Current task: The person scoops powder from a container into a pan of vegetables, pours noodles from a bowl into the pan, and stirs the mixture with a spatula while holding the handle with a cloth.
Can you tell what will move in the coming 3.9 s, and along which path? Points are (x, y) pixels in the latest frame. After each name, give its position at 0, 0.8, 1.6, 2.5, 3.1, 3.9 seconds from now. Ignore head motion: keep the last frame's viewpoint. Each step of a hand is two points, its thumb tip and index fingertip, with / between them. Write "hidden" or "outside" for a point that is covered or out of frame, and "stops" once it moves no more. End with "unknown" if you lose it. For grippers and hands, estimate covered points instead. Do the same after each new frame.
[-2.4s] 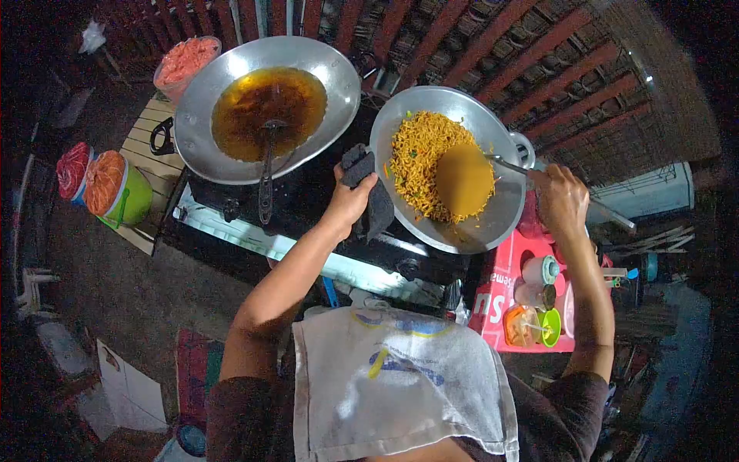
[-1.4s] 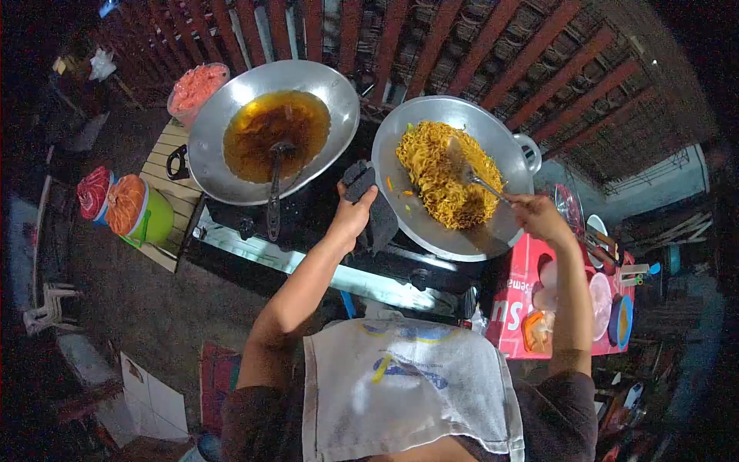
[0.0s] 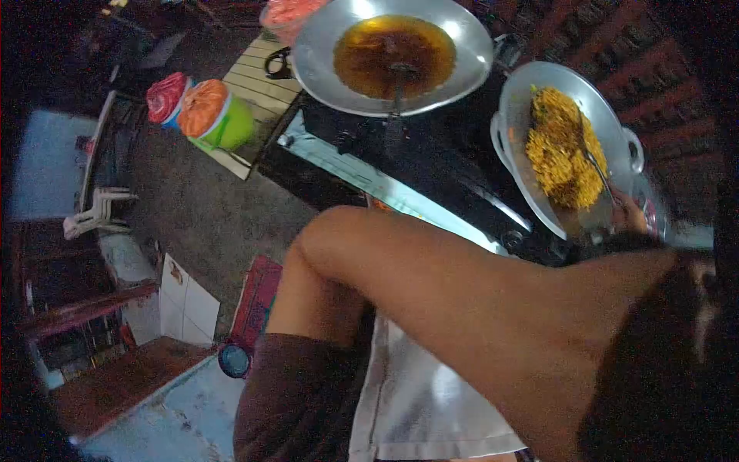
long metal spatula: (603, 179) (581, 192) (597, 211) (639, 189) (607, 212) (644, 185)
dark grey cloth: hidden (451, 184) (493, 154) stops
right hand: (618, 211)/(616, 194) (585, 201)/(585, 189) (589, 205)/(586, 193) (653, 207)/(650, 196) (596, 198)/(595, 187) (653, 205)/(650, 191)

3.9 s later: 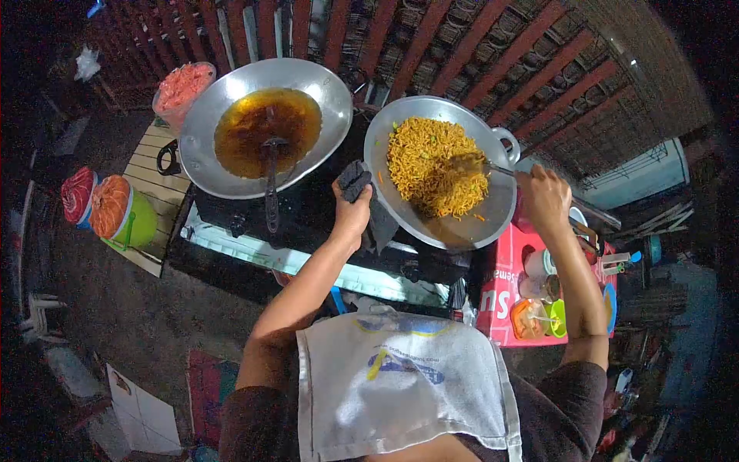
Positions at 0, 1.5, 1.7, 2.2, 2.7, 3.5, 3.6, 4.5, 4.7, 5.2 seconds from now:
long metal spatula: (515, 173) (521, 167) (526, 169) (496, 184) (522, 167) (481, 158) (481, 164) (474, 131) (477, 138) (487, 153)
right hand: (530, 185)/(523, 176) (532, 174)/(524, 166) (537, 171)/(533, 169) (482, 177)/(483, 172) (529, 174)/(529, 166) (474, 156)/(476, 155) (473, 162)/(473, 162) (472, 133)/(471, 128) (470, 142)/(468, 137) (486, 153)/(488, 150)

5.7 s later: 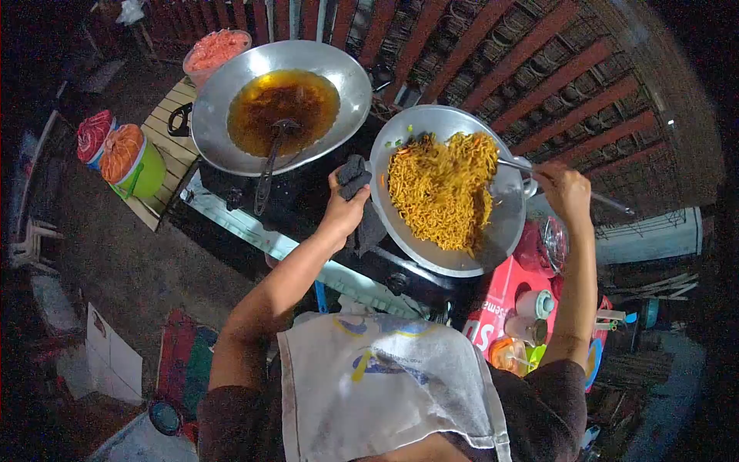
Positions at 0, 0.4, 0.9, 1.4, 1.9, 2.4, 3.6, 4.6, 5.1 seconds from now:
long metal spatula: (533, 171) (525, 196) (520, 195) (535, 180) (526, 178) (508, 204) (508, 183) (504, 221) (508, 213)
right hand: (536, 178)/(536, 170) (527, 195)/(527, 191) (518, 198)/(518, 193) (534, 179)/(538, 174) (526, 181)/(524, 174) (508, 203)/(510, 200) (502, 184)/(505, 180) (501, 218)/(502, 214) (505, 218)/(506, 212)

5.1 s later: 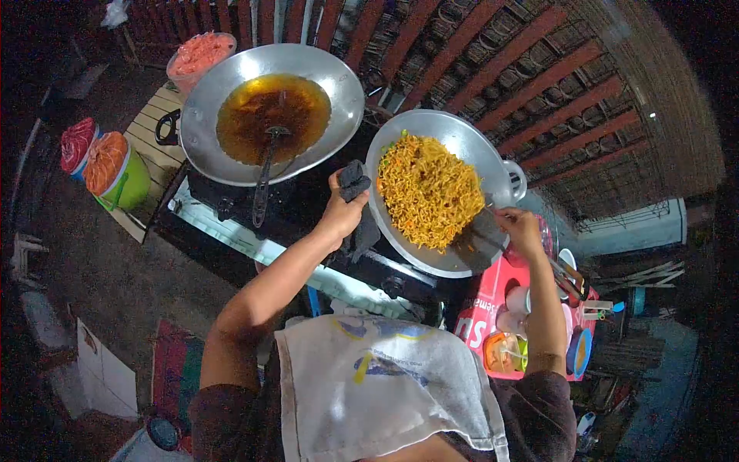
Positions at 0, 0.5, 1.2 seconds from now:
long metal spatula: (499, 215) (526, 200) (468, 227)
right hand: (497, 220)/(497, 214) (532, 207)/(529, 199) (463, 223)/(463, 217)

